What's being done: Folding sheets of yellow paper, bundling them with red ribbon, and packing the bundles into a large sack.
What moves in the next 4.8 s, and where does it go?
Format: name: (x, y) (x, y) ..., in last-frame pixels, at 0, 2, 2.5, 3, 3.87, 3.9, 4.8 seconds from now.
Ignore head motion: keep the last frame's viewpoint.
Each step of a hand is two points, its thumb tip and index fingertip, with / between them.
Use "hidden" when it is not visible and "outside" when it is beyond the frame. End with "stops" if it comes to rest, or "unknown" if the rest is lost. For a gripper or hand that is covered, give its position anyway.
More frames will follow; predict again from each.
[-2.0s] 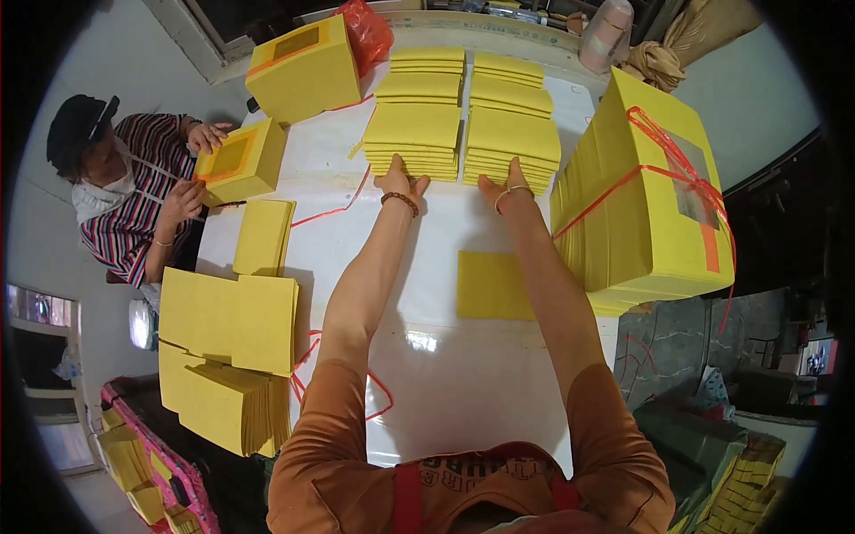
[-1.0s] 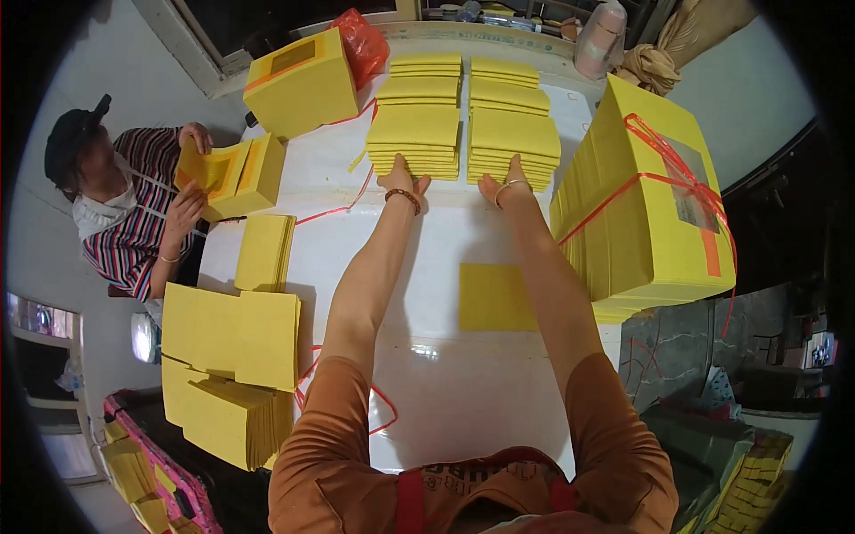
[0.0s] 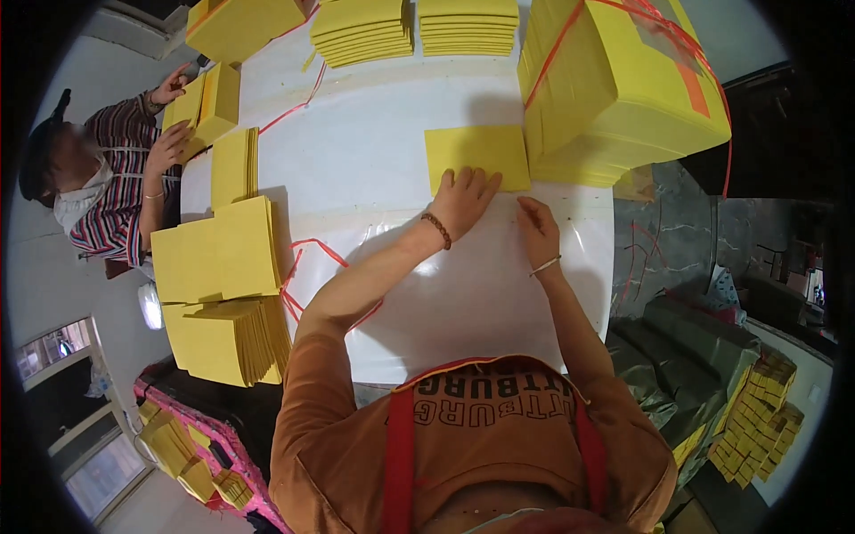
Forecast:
flat yellow paper sheet: (477, 158) (494, 89) (494, 89) (494, 89) (494, 89) (494, 89) hidden
thick stack of yellow windowed sheets: (635, 80) (635, 80) (635, 80) (635, 80) (635, 80) (635, 80) (615, 70)
red ribbon: (661, 24) (718, 41) (668, 24) (724, 23) (721, 147) stops
left hand: (477, 199)/(493, 173) (612, 19)/(597, 8) outside outside (569, 92)/(564, 60) (578, 112)/(579, 79) (590, 119)/(532, 22)

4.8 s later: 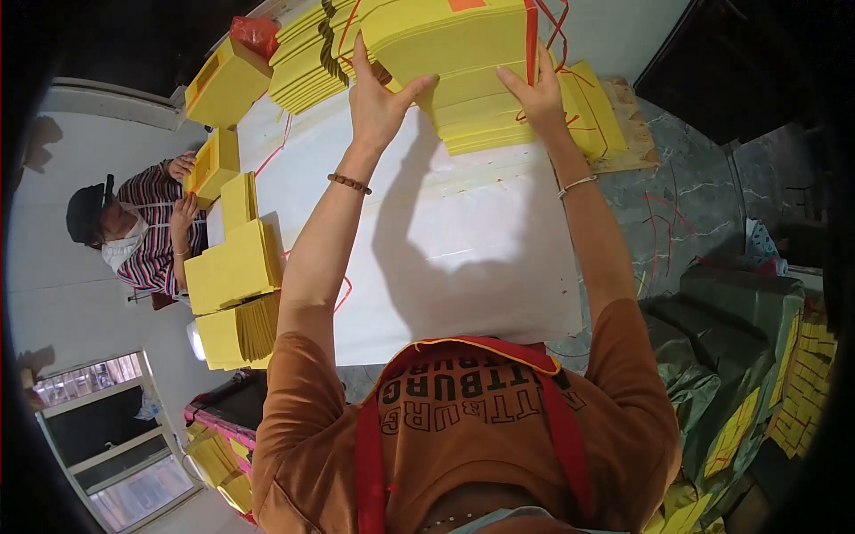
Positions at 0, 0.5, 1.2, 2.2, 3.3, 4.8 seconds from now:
thick stack of yellow windowed sheets: (452, 29) (444, 25) (452, 25) (444, 19) (463, 12) outside
left hand: (435, 80)/(359, 35) (423, 69)/(383, 42) (455, 74)/(381, 26) (449, 74)/(371, 28) (446, 52)/outside (441, 57)/(465, 4)
right hand: (500, 69)/(518, 34) (498, 71)/(520, 36) (507, 54)/(526, 32) (498, 45)/(529, 27) (507, 57)/(527, 24) (495, 57)/(524, 31)

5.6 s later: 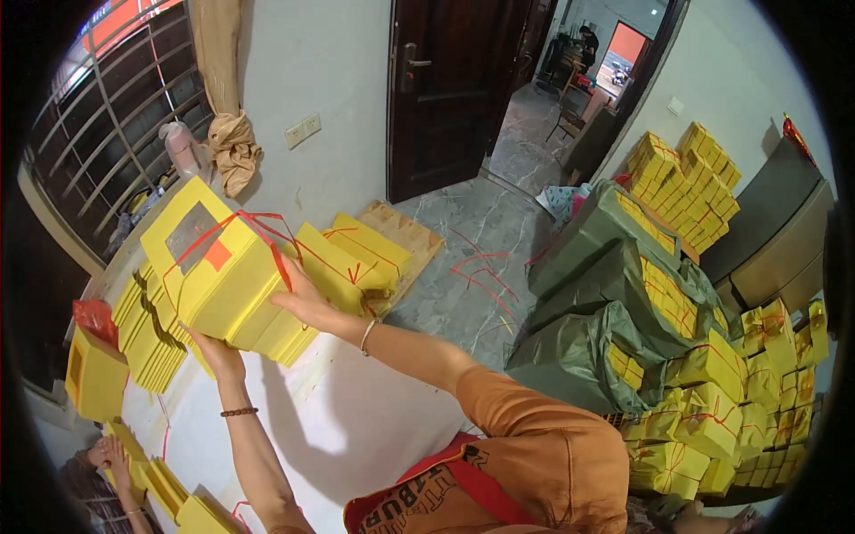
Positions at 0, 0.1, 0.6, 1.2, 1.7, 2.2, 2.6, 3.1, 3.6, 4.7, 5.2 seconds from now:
thick stack of yellow windowed sheets: (216, 260) (217, 263) (220, 267) (238, 289) (232, 277) (219, 261) stops
red ribbon: (242, 215) (245, 217) (257, 209) (288, 242) (280, 232) (284, 218) (245, 201) (244, 211) (254, 174) (176, 198) (176, 188)
left hand: (182, 325)/(197, 300) (184, 325)/(200, 302) (190, 322)/(205, 298) (264, 330)/(214, 314) (250, 322)/(206, 310) (265, 357)/(222, 346) (201, 354)/(187, 342) (254, 268)/(232, 252) (329, 220)/(281, 179) (139, 66)/(142, 71) (141, 200)/(134, 177)
right hand: (273, 298)/(275, 250) (276, 301)/(276, 255) (290, 246)/(272, 245) (287, 300)/(281, 269) (283, 288)/(281, 260) (302, 291)/(295, 267) (296, 263)/(290, 257) (263, 187)/(251, 192) (265, 163)/(245, 171) (156, 209)/(157, 221) (162, 179)/(149, 194)

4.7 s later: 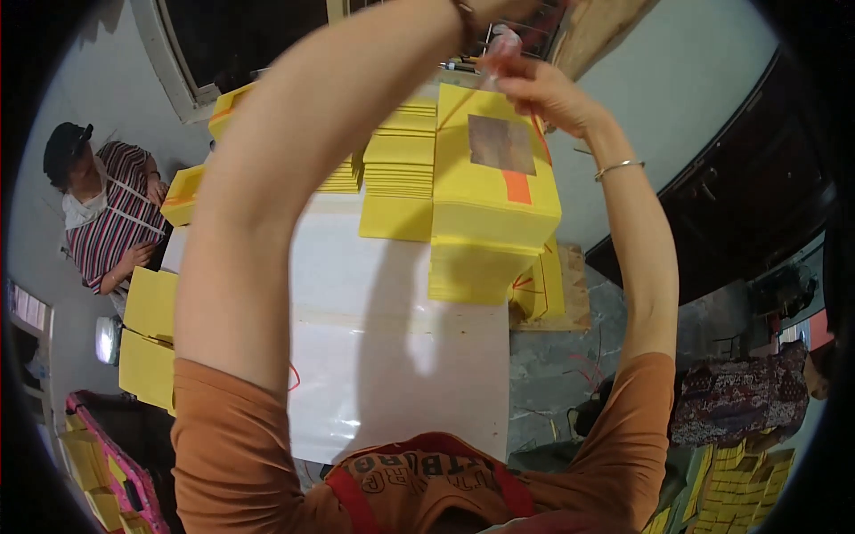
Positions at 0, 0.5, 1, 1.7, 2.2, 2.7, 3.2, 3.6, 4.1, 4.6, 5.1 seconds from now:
red ribbon: (514, 80) (527, 74) (503, 70) (501, 110) (477, 113) (458, 126) (456, 113) (459, 112) (496, 128) (505, 158) (505, 158)
left hand: outside (503, 46)/(507, 26) (513, 42)/(516, 62) (434, 84)/(423, 84) (489, 44)/(483, 59) (455, 86)/(465, 76) (470, 84)/(477, 82) (464, 94)/(468, 97) (445, 98)/(446, 87) (337, 296)/(348, 294) (362, 405)/(372, 395)
right hand: (500, 67)/(483, 75) (530, 55)/(499, 51) (513, 68)/(512, 61) (565, 63)/(525, 82) (466, 119)/(459, 120) (460, 108)/(454, 112) (469, 111)/(461, 99) (469, 89)/(464, 78) (520, 136)/(517, 129) outside outside

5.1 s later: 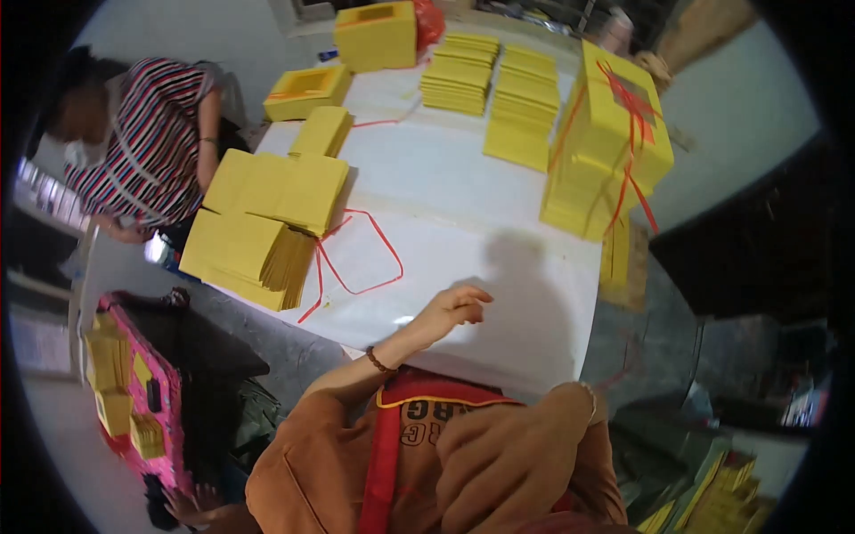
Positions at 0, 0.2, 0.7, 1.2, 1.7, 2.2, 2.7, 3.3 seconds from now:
left hand: (478, 304)/(487, 297) (494, 366)/(503, 362) (497, 406)/(502, 407) (554, 493)/(565, 495) (612, 474)/(611, 475) (653, 483)/(650, 483) (714, 459)/(715, 458) (711, 461)/(714, 458)
right hand: outside/(495, 529) outside outside outside (585, 525)/(588, 519) outside outside (690, 510)/(686, 512)

